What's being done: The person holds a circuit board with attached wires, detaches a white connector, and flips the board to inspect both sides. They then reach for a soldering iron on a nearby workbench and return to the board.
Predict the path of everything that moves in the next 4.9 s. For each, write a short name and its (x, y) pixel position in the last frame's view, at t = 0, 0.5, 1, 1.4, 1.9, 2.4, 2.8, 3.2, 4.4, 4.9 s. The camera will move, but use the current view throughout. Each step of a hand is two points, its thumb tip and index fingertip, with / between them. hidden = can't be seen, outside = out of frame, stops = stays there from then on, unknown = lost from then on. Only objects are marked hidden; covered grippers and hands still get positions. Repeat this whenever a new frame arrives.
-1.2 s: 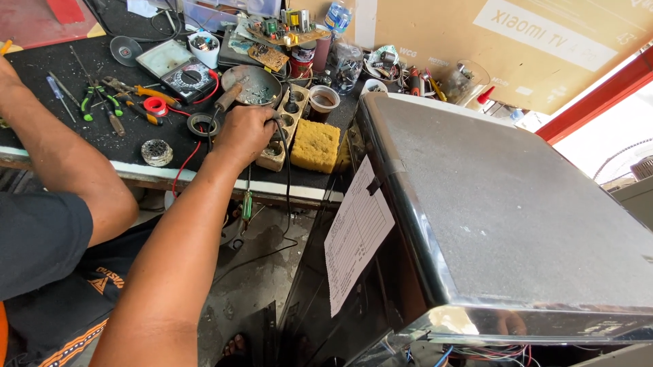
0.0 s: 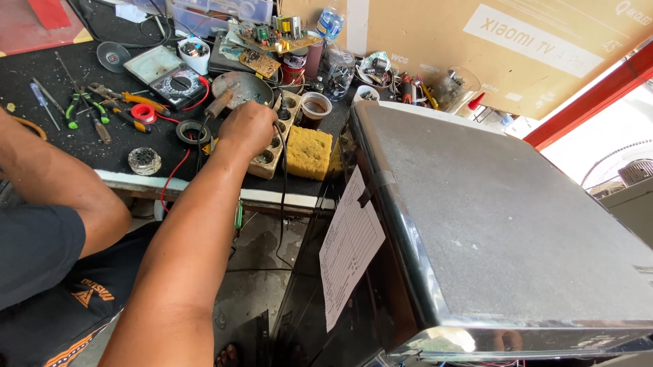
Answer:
left hand: (272, 125)/(268, 131) (275, 136)/(274, 135) (274, 144)/(266, 119) (177, 254)/(172, 256) outside outside outside outside outside outside/(460, 356)

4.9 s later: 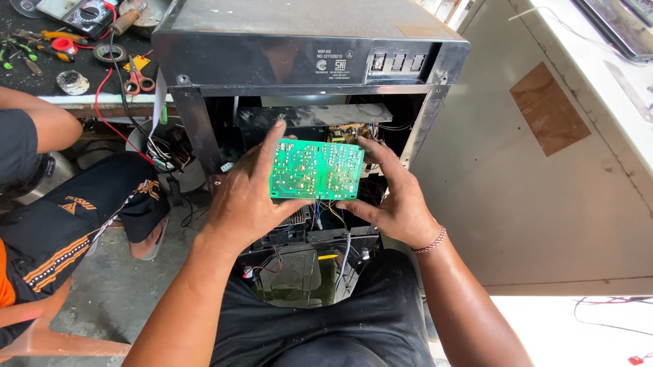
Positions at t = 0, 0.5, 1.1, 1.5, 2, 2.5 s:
green circuit board: (317, 170) (317, 167) (317, 159) (317, 155) (316, 155) (303, 158)
left hand: (310, 204)/(279, 125) (309, 200)/(279, 131) (312, 190)/(278, 124) (310, 186)/(276, 119) (302, 185)/(280, 119) (297, 181)/(265, 119)
right hand: (341, 206)/(361, 141) (343, 199)/(365, 133) (343, 186)/(368, 124) (344, 181)/(366, 123) (362, 212)/(389, 159) outside

